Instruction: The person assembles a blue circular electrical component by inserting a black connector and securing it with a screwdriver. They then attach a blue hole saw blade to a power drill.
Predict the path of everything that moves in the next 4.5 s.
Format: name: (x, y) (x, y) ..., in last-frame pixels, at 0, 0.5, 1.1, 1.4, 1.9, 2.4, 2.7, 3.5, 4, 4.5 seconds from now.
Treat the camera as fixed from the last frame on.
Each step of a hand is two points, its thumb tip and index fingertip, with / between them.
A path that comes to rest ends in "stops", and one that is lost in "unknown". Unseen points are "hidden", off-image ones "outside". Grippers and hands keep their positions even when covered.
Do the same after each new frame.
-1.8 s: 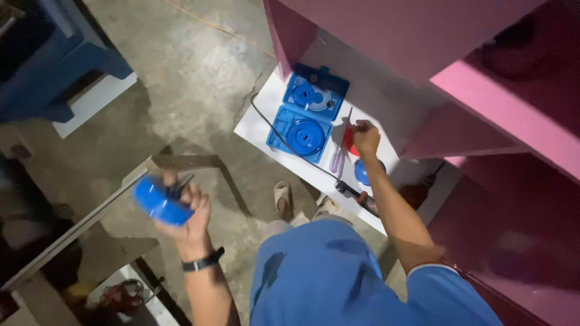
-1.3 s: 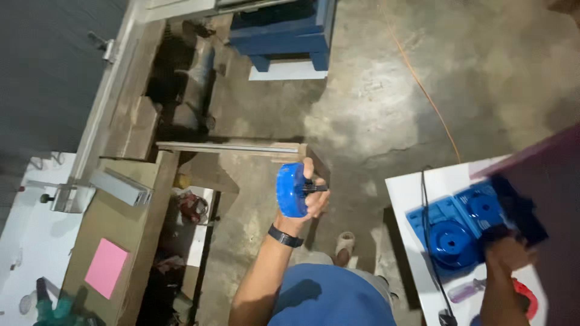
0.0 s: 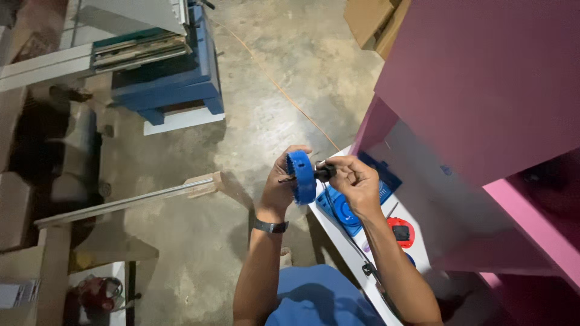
blue hole saw with arbor: (302, 177) (319, 176) (341, 165) (343, 162) (336, 157) (338, 158) (341, 160) (340, 157) (336, 162) (332, 162)
black hex nut: (325, 172) (341, 175) (364, 161) (365, 159) (392, 151) (399, 149) (403, 151) (360, 157) (354, 161) (354, 161)
left hand: (305, 173)/(305, 151) (327, 171)/(329, 149) (351, 162)/(354, 146) (346, 166)/(348, 142) (334, 158)/(338, 165) (336, 157)/(336, 168) (343, 160)/(342, 169) (343, 160)/(346, 169) (340, 163)/(347, 163) (336, 168)/(346, 148)
right hand: (326, 175)/(329, 158) (342, 171)/(342, 170) (367, 151)/(367, 161) (360, 164)/(365, 150) (400, 156)/(385, 145) (404, 153)/(402, 142) (411, 151)/(400, 145) (353, 164)/(366, 142) (350, 163)/(356, 158) (352, 162)/(358, 158)

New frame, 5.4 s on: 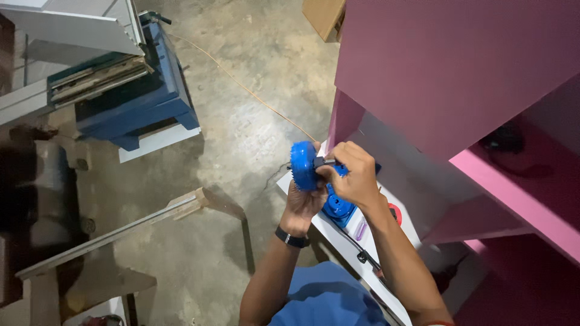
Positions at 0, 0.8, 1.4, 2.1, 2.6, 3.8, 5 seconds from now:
blue hole saw with arbor: (304, 166) (303, 166) (301, 169) (303, 164) (320, 154) (314, 149) (315, 140)
left hand: (306, 170)/(315, 146) (306, 173)/(314, 146) (305, 175)/(312, 149) (306, 170)/(310, 169) (342, 173)/(316, 162) (326, 167)/(308, 157) (312, 136)/(311, 126)
right hand: (316, 168)/(324, 162) (313, 167)/(316, 158) (312, 169)/(318, 165) (312, 168)/(312, 154) (338, 172)/(326, 163) (319, 157)/(324, 178) (321, 157)/(312, 166)

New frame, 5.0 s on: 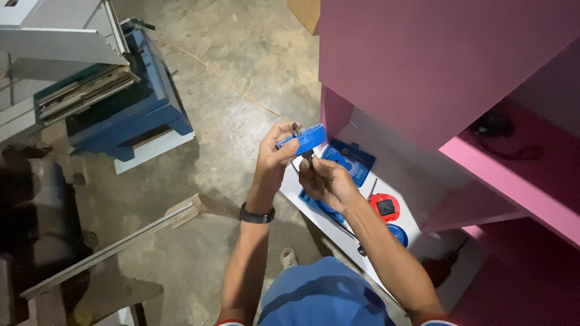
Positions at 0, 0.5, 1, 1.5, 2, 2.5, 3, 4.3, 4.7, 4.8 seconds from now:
blue hole saw with arbor: (303, 141) (306, 147) (311, 149) (326, 164) (328, 163) (309, 150) (308, 143) (314, 162) (283, 158) (282, 162)
left hand: (298, 139)/(298, 128) (303, 155)/(298, 124) (320, 167)/(285, 115) (352, 200)/(305, 138) (350, 193)/(314, 135) (321, 159)/(295, 133) (302, 134)/(298, 134) (330, 179)/(315, 164) (270, 158)/(283, 156) (262, 161)/(284, 152)
right hand: (311, 157)/(302, 167) (308, 169)/(314, 183) (309, 164)/(300, 169) (311, 166)/(304, 168) (317, 177)/(310, 176) (312, 170)/(311, 177) (317, 150)/(306, 171) (324, 170)/(316, 173) (388, 255)/(389, 259) (394, 277)/(391, 281)

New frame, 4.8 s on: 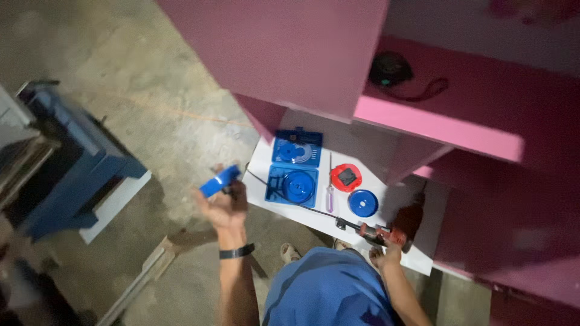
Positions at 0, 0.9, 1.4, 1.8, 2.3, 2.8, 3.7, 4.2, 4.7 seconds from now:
blue hole saw with arbor: (219, 181) (288, 166) (293, 171) (287, 170) (287, 170) (291, 171) (296, 173) (284, 161) (251, 164)
black hex nut: hidden hidden hidden hidden hidden hidden hidden (287, 174) (258, 182)
red corded power drill: (405, 226) (381, 250) (343, 265) (307, 236) (304, 246) (306, 251) (323, 258) (282, 241) (234, 249)
thin dark drill bit: hidden (421, 212) (384, 225) (356, 202) (308, 164) hidden hidden hidden hidden
left hand: (196, 190)/(218, 170) (301, 172)/(284, 154) (298, 183)/(292, 160) (297, 183)/(315, 179) (309, 170)/(300, 191) (298, 150)/(300, 169) (300, 185)/(298, 157) (269, 160)/(288, 156) (229, 174)/(255, 147)
right hand: (381, 233)/(380, 237) (375, 266)/(373, 261) (337, 301)/(349, 278) (322, 286)/(326, 257) (315, 276)/(321, 252) (310, 293)/(314, 262) (311, 307)/(320, 282) (299, 286)/(303, 253) (286, 278)/(292, 239)

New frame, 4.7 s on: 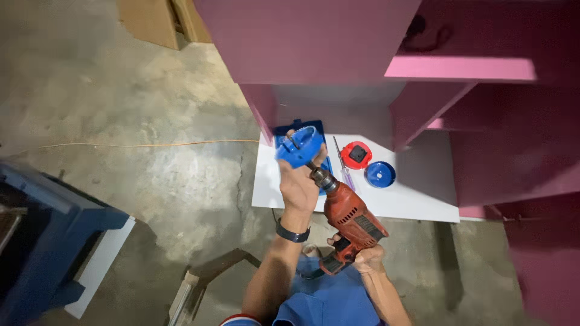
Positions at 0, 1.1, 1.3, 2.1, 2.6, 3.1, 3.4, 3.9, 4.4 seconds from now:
blue hole saw with arbor: (300, 148) (306, 148) (293, 146) (273, 151) (270, 155) (265, 154) (264, 154) (258, 154) (258, 154)
black hex nut: (311, 165) hidden hidden hidden hidden hidden hidden (267, 161) (267, 160)
red corded power drill: (353, 218) (351, 209) (345, 207) (331, 207) (329, 210) (325, 208) (324, 208) (319, 205) (317, 204)
left hand: (282, 163)/(294, 133) (346, 182)/(350, 168) (344, 169)/(340, 181) (314, 162)/(319, 178) (316, 168)/(314, 181) (310, 169)/(307, 182) (307, 169)/(305, 182) (290, 166)/(300, 173) (294, 164)/(291, 178)
right hand: (356, 258)/(347, 220) (359, 247)/(339, 210) (353, 249)/(334, 211) (346, 246)/(318, 211) (347, 246)/(322, 210) (340, 243)/(318, 204) (341, 240)/(315, 206) (337, 237)/(312, 208) (333, 236)/(311, 209)

